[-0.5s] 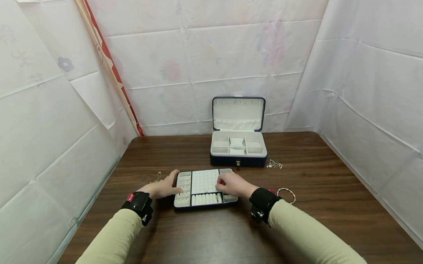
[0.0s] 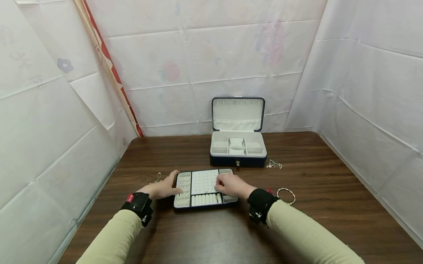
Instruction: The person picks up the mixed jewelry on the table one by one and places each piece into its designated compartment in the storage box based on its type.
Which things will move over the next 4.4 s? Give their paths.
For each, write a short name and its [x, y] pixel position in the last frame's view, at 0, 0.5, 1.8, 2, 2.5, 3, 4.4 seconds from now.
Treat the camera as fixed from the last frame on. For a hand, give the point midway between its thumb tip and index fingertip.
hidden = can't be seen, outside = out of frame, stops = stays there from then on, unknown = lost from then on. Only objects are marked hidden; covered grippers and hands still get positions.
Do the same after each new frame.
right hand: [212, 188] [212, 188] [229, 176] [235, 174] [248, 171] [255, 170] [261, 170]

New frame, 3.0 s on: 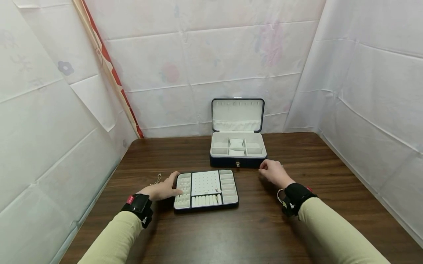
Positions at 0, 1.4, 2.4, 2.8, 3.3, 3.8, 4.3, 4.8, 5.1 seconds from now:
right hand: [255, 170] [261, 171] [261, 174] stops

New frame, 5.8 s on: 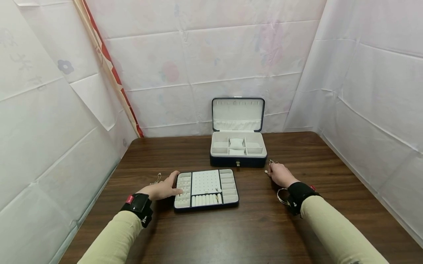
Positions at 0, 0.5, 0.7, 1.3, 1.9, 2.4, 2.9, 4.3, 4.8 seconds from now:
small silver earring: [266, 172] [266, 172] [266, 172] [256, 176] [248, 177] [241, 177] [236, 178] [229, 180] [225, 183]
right hand: [265, 174] [264, 173] [262, 173] [252, 174] [244, 175] [238, 175] [233, 176] [224, 179] [220, 182]

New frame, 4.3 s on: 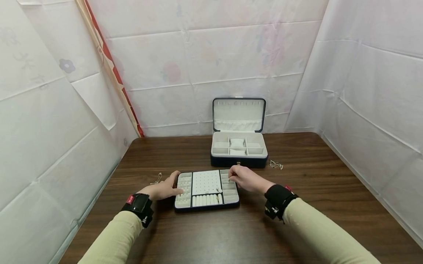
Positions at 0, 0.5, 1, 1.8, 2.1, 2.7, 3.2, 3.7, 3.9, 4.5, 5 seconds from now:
small silver earring: [229, 180] [225, 183] [222, 185] [221, 186] [220, 186] stops
right hand: [224, 179] [220, 182] [217, 184] [216, 185] [215, 185] stops

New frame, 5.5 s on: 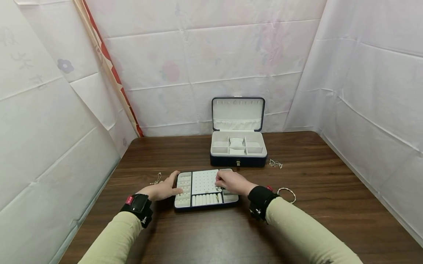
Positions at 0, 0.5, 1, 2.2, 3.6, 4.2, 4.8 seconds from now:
right hand: [211, 184] [210, 184] [211, 183] [220, 173] [260, 151] stops

